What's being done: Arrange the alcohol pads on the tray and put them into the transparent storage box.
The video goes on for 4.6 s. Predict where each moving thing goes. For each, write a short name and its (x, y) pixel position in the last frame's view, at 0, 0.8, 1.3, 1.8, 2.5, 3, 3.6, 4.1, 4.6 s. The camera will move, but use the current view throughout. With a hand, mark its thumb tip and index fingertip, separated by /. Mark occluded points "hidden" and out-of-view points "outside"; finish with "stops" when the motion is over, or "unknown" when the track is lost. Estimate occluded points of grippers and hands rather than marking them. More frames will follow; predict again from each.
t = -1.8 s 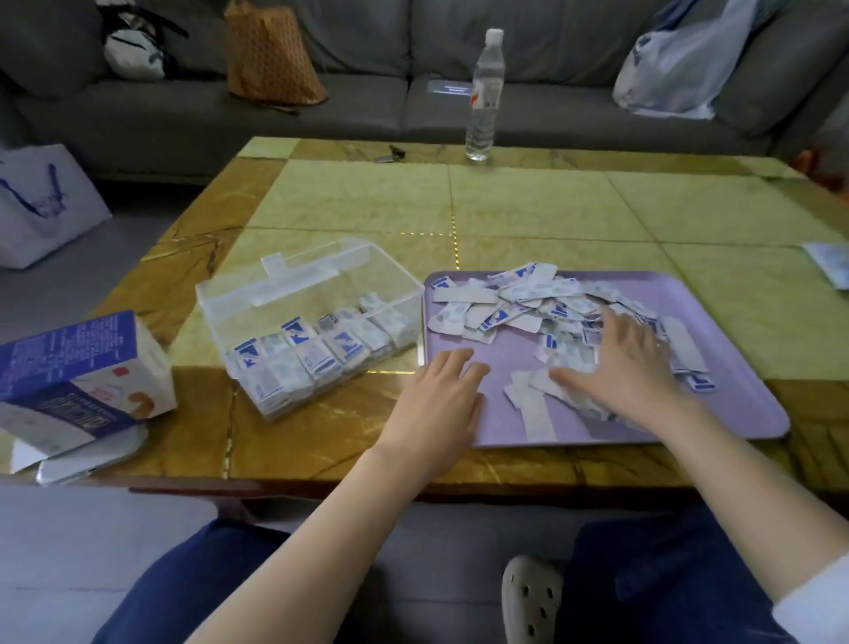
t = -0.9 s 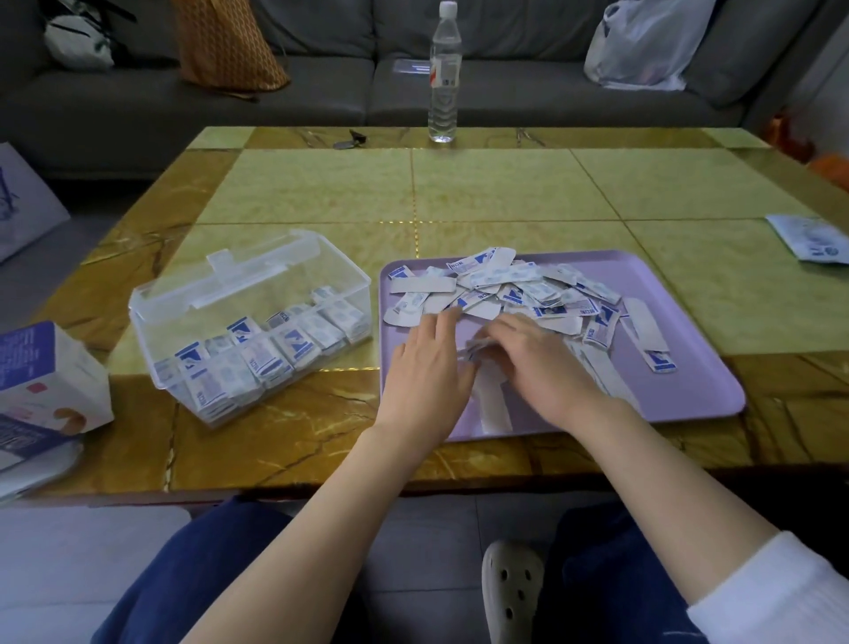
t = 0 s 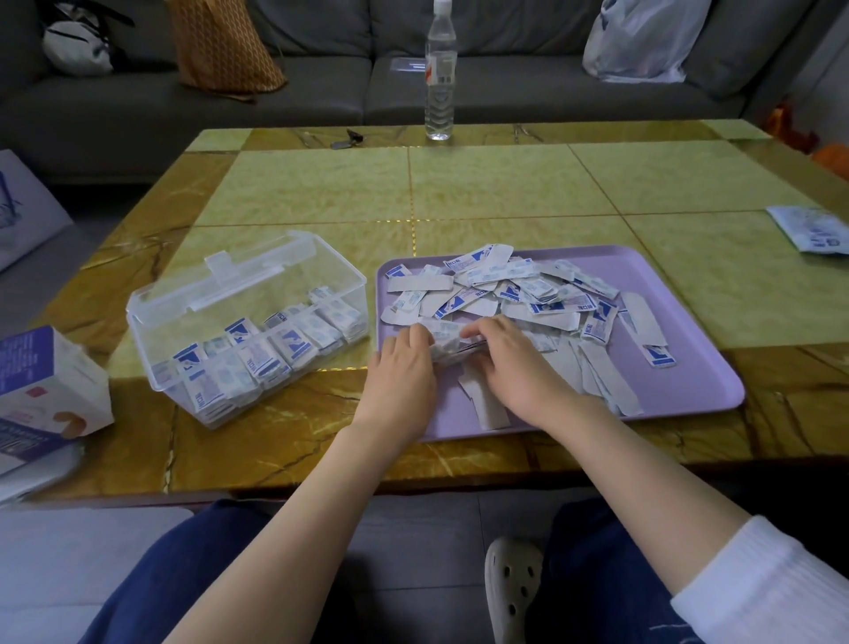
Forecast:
transparent storage box: (252, 329) (252, 329) (252, 329) (252, 329) (252, 329) (252, 329) (232, 322) stops
stack of white alcohol pads: (454, 345) (436, 343) (433, 352) (433, 359) (403, 352) (321, 373) (242, 289) (266, 333) (289, 340)
left hand: (422, 354)/(427, 336) (409, 320)/(409, 325) (388, 354)/(396, 312) (424, 373)/(419, 360) (369, 363)/(387, 340) (310, 362)/(302, 354) (225, 342)/(221, 337) (227, 355)/(229, 355) (217, 341)/(231, 331)
right hand: (478, 350)/(460, 329) (457, 348)/(446, 346) (458, 350)/(450, 342) (445, 366)/(429, 360) (423, 356)/(407, 340) (346, 372)/(341, 359) (295, 293)/(295, 296) (297, 325)/(286, 323) (297, 323)/(303, 330)

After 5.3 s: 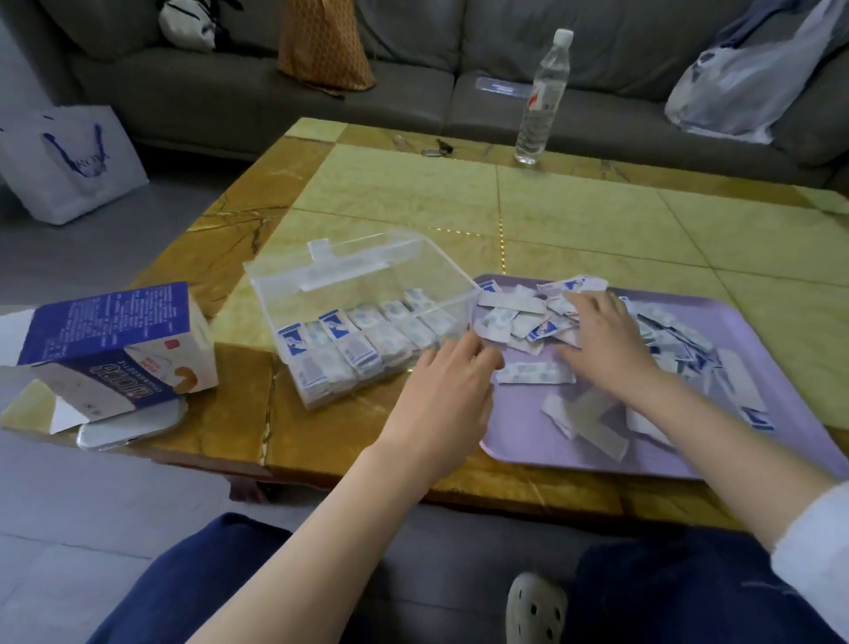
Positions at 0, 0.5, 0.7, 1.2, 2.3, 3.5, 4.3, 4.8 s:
stack of blue-and-white alcohol pads: (554, 319) (506, 313) (511, 318) (538, 353) (551, 318) (534, 354) (537, 368) (535, 361)
left hand: (488, 379)/(501, 357) (504, 377)/(499, 351) (503, 354)/(495, 334) (527, 354)/(531, 333) (541, 308)/(539, 318) (539, 351)/(541, 322) (517, 374)/(521, 360) (518, 361)/(519, 358)
right hand: (557, 341)/(567, 296) (529, 316)/(502, 295) (524, 316)/(507, 308) (531, 351)/(530, 353) (555, 322)/(554, 317) (539, 355)/(534, 346) (547, 374)/(529, 339) (559, 375)/(537, 338)

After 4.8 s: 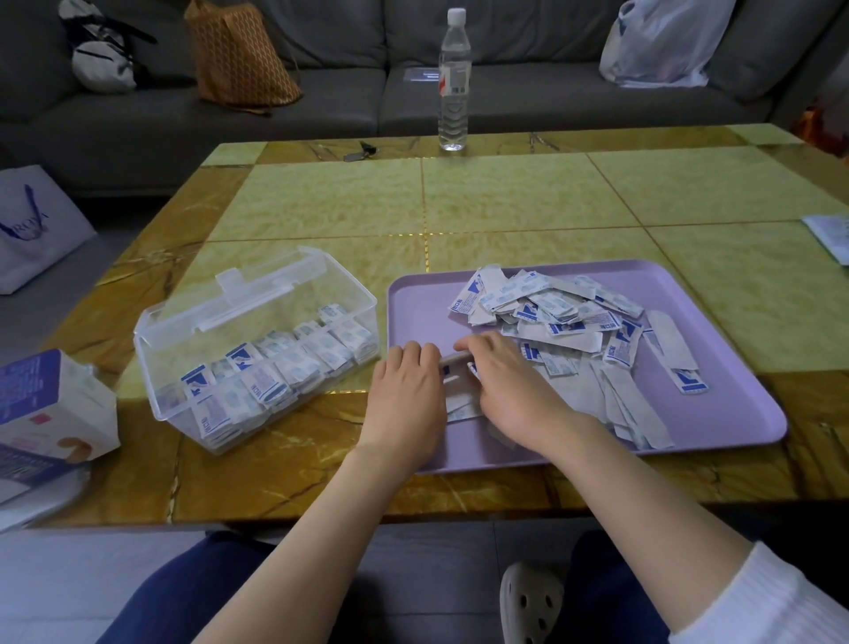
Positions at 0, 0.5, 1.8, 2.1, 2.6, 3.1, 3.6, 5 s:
stack of blue-and-white alcohol pads: (452, 360) (460, 356) (412, 358) (377, 353) (287, 291) (311, 314) (309, 336) hidden
left hand: (432, 364)/(435, 359) (434, 355)/(434, 357) (391, 353)/(399, 352) (361, 347)/(368, 352) (196, 343)/(193, 305) (149, 369)/(151, 344) (156, 370)/(154, 343) (159, 368)/(152, 336)
right hand: (479, 370)/(455, 335) (482, 355)/(459, 322) (424, 361)/(409, 345) (392, 361)/(379, 343) (300, 299)/(308, 310) (320, 306)/(327, 316) (322, 337)/(322, 338) (235, 377)/(254, 357)

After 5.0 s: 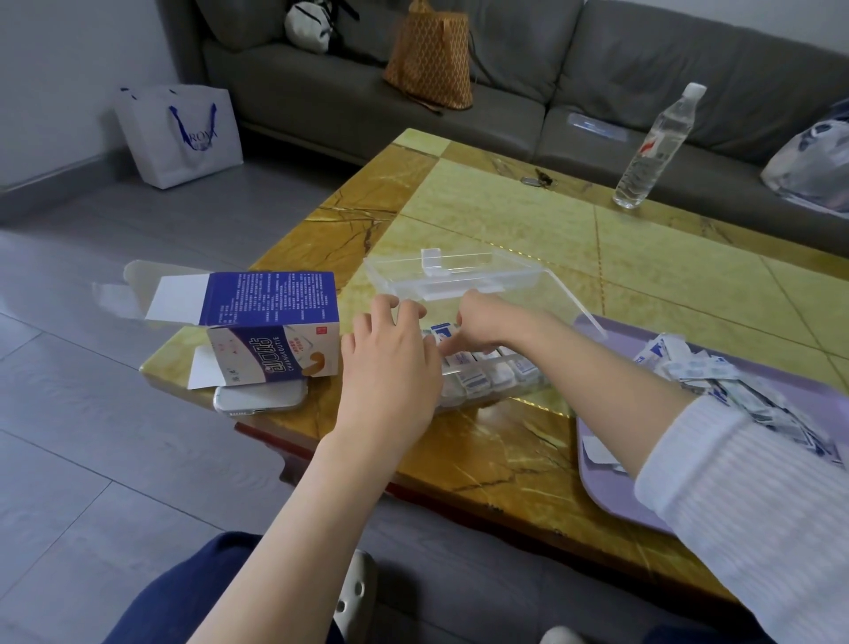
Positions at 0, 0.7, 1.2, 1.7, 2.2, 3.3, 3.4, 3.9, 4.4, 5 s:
stack of pale printed alcohol pads: hidden hidden hidden (675, 369) (669, 382) (657, 418) (652, 423) (632, 427) (621, 423) (620, 386)
left hand: (427, 324)/(419, 293) (428, 322)/(421, 293) (589, 406)/(606, 394) (637, 438)/(620, 419) (640, 399)/(619, 370) (644, 408)/(652, 398) (641, 419)/(645, 408) (589, 422)/(601, 398) (589, 441)/(612, 408) (603, 372)/(596, 378)
right hand: (436, 350)/(472, 341) (440, 320)/(455, 315) (658, 363)/(662, 344) (670, 383)/(669, 359) (665, 373)/(683, 390) (647, 433)/(646, 369) (658, 436)/(637, 388) (660, 432)/(635, 410) (639, 434)/(614, 411) (637, 383)/(617, 374)

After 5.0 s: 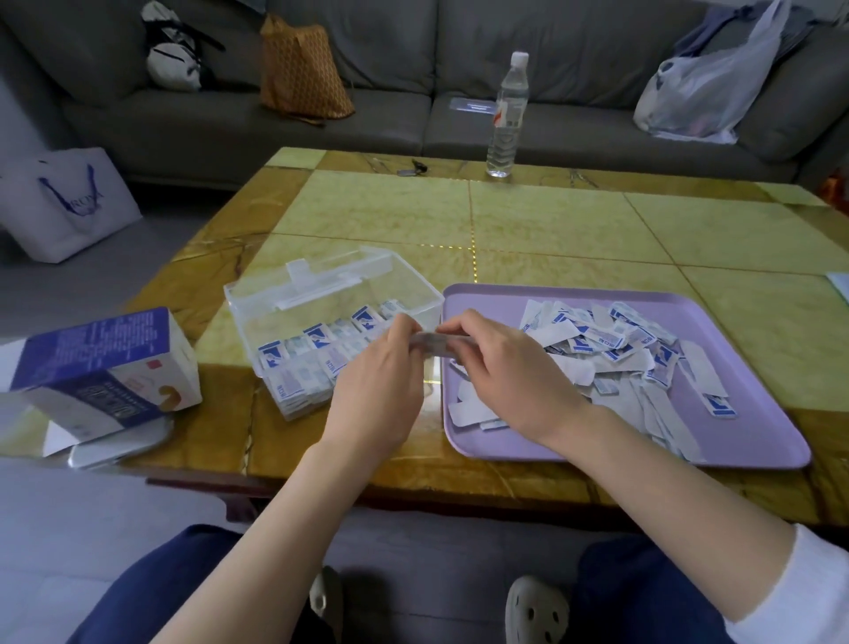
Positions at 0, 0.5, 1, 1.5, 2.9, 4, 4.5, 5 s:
stack of pale printed alcohol pads: (436, 343) (317, 321) (296, 331) (286, 358) (279, 363) stops
stack of white alcohol pads: hidden hidden hidden hidden (508, 376) (519, 365) (484, 392) (486, 391)
left hand: (422, 334)/(417, 341) (298, 322)/(291, 302) (250, 340)/(248, 313) (247, 339)/(249, 309) (499, 415)/(496, 353) (506, 400)/(484, 366) (446, 384)/(480, 343) (489, 392)/(494, 342)
right hand: (449, 336)/(438, 333) (326, 324)/(324, 323) (299, 336)/(312, 338) (283, 346)/(293, 354) (503, 414)/(503, 336) (537, 370)/(523, 350) (490, 388)/(495, 382) (481, 408)/(487, 365)

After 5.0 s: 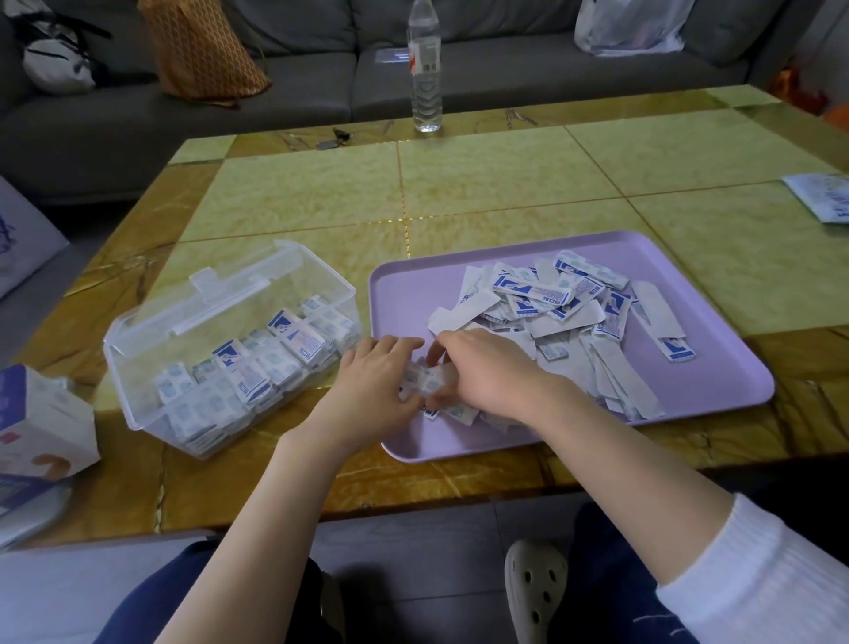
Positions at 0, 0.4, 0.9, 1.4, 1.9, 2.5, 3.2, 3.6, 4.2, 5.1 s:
stack of white alcohol pads: (424, 381) (425, 370) (435, 353) (425, 358) (436, 355) (439, 355) (425, 356) (425, 356) (385, 359) (123, 356)
left hand: (427, 382)/(426, 325) (423, 362)/(414, 359) (412, 352)/(412, 349) (389, 349)/(391, 339) (392, 358)/(401, 355) (411, 350)/(409, 353) (401, 347)/(410, 344) (396, 382)/(405, 353) (347, 384)/(361, 370) (89, 351)/(62, 315)
right hand: (419, 402)/(423, 352) (419, 363)/(421, 344) (460, 344)/(445, 326) (463, 342)/(431, 334) (477, 339)/(449, 324) (480, 350)/(443, 329) (441, 349)/(412, 337) (444, 351)/(416, 346) (398, 363)/(383, 341) (133, 345)/(146, 360)

